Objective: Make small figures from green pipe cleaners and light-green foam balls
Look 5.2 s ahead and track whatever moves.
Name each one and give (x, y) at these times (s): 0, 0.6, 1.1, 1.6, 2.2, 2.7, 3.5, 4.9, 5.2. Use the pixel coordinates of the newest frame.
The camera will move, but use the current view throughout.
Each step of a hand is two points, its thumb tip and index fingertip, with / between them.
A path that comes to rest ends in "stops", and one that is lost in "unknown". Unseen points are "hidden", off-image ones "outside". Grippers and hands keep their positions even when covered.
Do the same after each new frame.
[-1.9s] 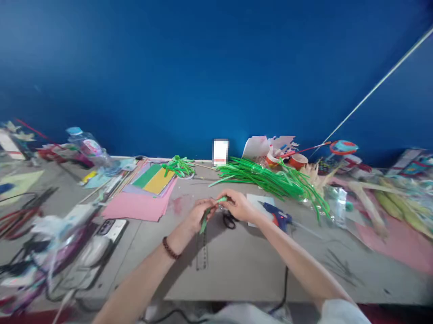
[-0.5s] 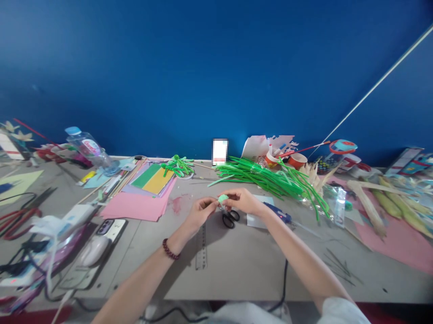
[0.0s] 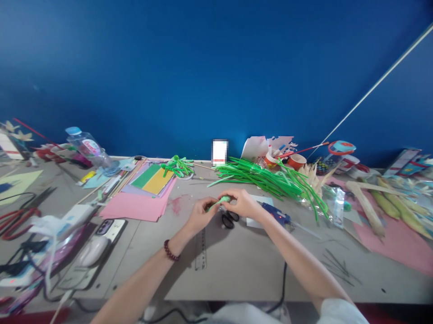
right hand: (224, 203)/(218, 200) (223, 203)/(214, 200) (223, 200)/(215, 197) (221, 200)/(213, 193) (222, 200)/(214, 193) (223, 200)/(215, 191) (223, 198)/(219, 192) (223, 194)/(218, 187) (222, 193)/(218, 193)

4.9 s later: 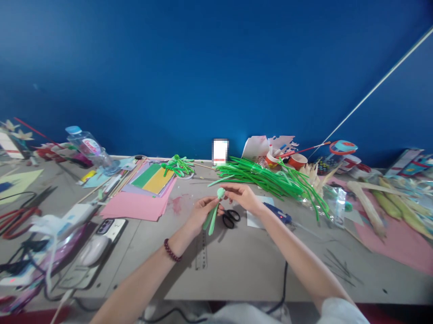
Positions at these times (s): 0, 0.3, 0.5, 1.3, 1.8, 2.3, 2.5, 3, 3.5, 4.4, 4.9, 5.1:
left hand: (220, 200)/(220, 202) (221, 201)/(222, 205) (221, 200)/(222, 207) (220, 199)/(220, 208) (220, 202)/(219, 199) (219, 202)/(220, 200) (219, 202)/(222, 201) (219, 198)/(225, 202) (214, 196)/(221, 200) (220, 203)/(218, 201) (216, 206)/(217, 210) (215, 205)/(218, 206)
right hand: (224, 194)/(219, 187) (223, 193)/(219, 193) (223, 193)/(218, 194) (223, 194)/(223, 196) (223, 197)/(221, 197) (222, 197)/(220, 197) (222, 197)/(220, 199) (223, 195)/(220, 197) (220, 199)/(216, 193) (220, 199)/(221, 193) (218, 200)/(216, 202) (219, 202)/(213, 200)

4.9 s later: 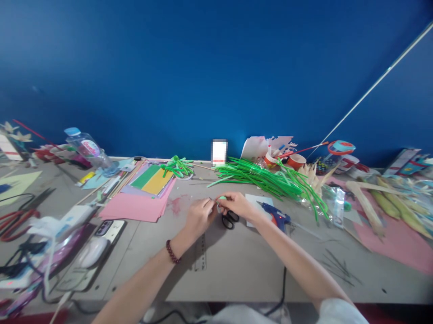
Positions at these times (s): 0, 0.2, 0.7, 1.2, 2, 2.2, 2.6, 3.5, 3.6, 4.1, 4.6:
light-green pipe cleaner figure with round head: (221, 200) (217, 201) (211, 206) (218, 198) (217, 197) (217, 199) (217, 198) (217, 198) (216, 196) (218, 207) (218, 208)
right hand: (217, 201)/(215, 203) (218, 202)/(212, 201) (218, 203)/(211, 202) (221, 196)/(216, 193) (219, 199)/(216, 194) (219, 201)/(216, 196) (219, 202)/(216, 193) (220, 203)/(216, 189) (221, 205)/(216, 185) (222, 200)/(217, 194) (223, 198)/(220, 194)

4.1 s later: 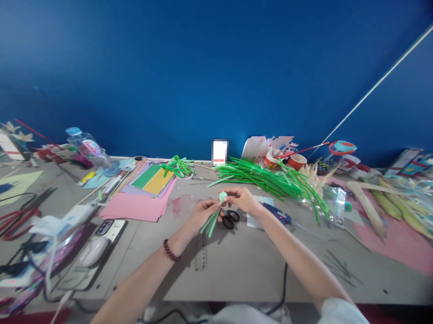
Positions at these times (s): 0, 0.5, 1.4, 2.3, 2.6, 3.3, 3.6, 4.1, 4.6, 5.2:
light-green pipe cleaner figure with round head: (219, 207) (219, 208) (222, 209) (223, 207) (215, 207) (213, 210) (211, 212) (213, 211) (215, 217) (222, 219)
left hand: (222, 204)/(223, 210) (220, 204)/(224, 210) (221, 202)/(222, 213) (212, 196)/(213, 192) (219, 201)/(216, 193) (220, 201)/(215, 201) (219, 203)/(214, 202) (216, 201)/(212, 200) (221, 206)/(218, 205) (224, 210)/(222, 205)
right hand: (222, 200)/(218, 194) (223, 198)/(220, 194) (225, 193)/(223, 194) (227, 194)/(225, 191) (222, 195)/(221, 194) (220, 198)/(216, 202) (217, 201)/(213, 203) (221, 202)/(215, 196) (224, 207)/(219, 205) (229, 207)/(224, 205)

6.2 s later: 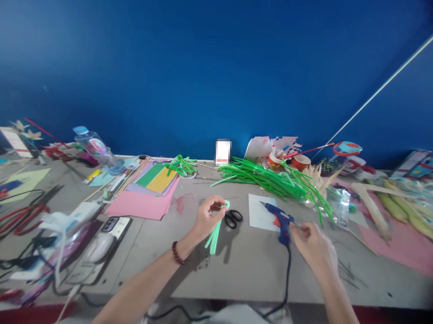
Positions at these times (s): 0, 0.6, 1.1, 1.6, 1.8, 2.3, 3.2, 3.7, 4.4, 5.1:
blue hot glue gun: (281, 218) (282, 218) (275, 224) (264, 224) (261, 225) (258, 225) (256, 229) (255, 229) (256, 230) (250, 235)
right hand: (291, 224)/(299, 230) (282, 227)/(288, 243) (275, 238)/(271, 238) (260, 243)/(255, 236) (256, 244)/(253, 243) (256, 245)/(253, 249) (250, 241)/(249, 246) (249, 240)/(247, 244) (250, 241)/(247, 245) (246, 243)/(246, 239)

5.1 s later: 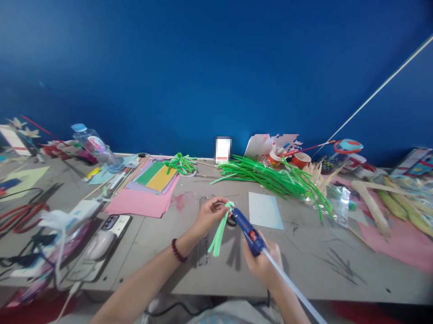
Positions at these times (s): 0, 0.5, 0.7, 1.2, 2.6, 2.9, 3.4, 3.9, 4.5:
light-green pipe cleaner figure with round head: (225, 218) (224, 217) (224, 217) (230, 217) (237, 216) (229, 207) (224, 199) (223, 197) (223, 195)
blue hot glue gun: (250, 232) (257, 231) (264, 228) (282, 215) (275, 212) stops
left hand: (232, 207)/(228, 204) (230, 207)/(227, 203) (231, 207)/(227, 202) (231, 208)/(227, 202) (233, 214)/(226, 207) (229, 207)/(225, 200) (222, 200)/(221, 196) (222, 201)/(222, 197) (220, 199)/(220, 187)
right hand: (246, 240)/(246, 237) (249, 241)/(245, 239) (255, 238)/(250, 239) (281, 220)/(275, 224) (270, 210)/(280, 227) (232, 212)/(231, 201) (228, 200)/(223, 197) (228, 199)/(222, 196) (232, 198)/(226, 195)

